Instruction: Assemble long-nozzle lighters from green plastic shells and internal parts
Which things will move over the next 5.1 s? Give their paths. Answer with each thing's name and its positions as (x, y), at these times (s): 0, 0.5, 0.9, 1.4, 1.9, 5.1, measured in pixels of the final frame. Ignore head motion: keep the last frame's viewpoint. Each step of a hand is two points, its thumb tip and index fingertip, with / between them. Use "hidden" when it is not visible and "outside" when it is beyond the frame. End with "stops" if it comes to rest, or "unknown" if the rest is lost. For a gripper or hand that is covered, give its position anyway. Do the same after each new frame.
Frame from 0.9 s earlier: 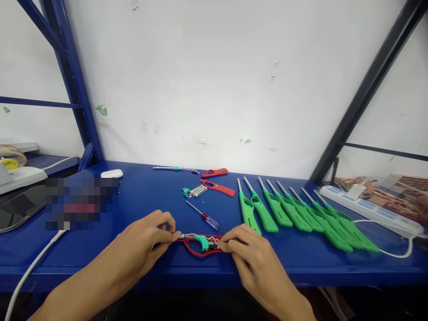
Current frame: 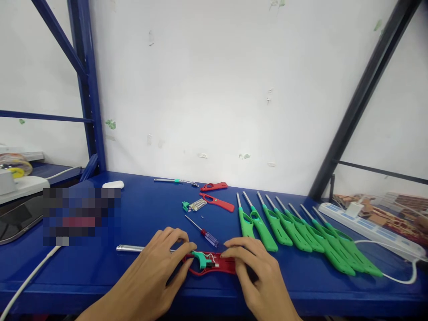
left hand: (186, 256)/(199, 253) (197, 208)/(197, 200) (192, 210)/(192, 203) (194, 211)/(194, 204) (198, 208)/(199, 199) (201, 185)/(198, 183)
right hand: (238, 255)/(220, 260) (203, 208)/(199, 204) (197, 211)/(196, 203) (202, 204)/(201, 198) (198, 199)/(199, 191) (198, 197)/(200, 190)

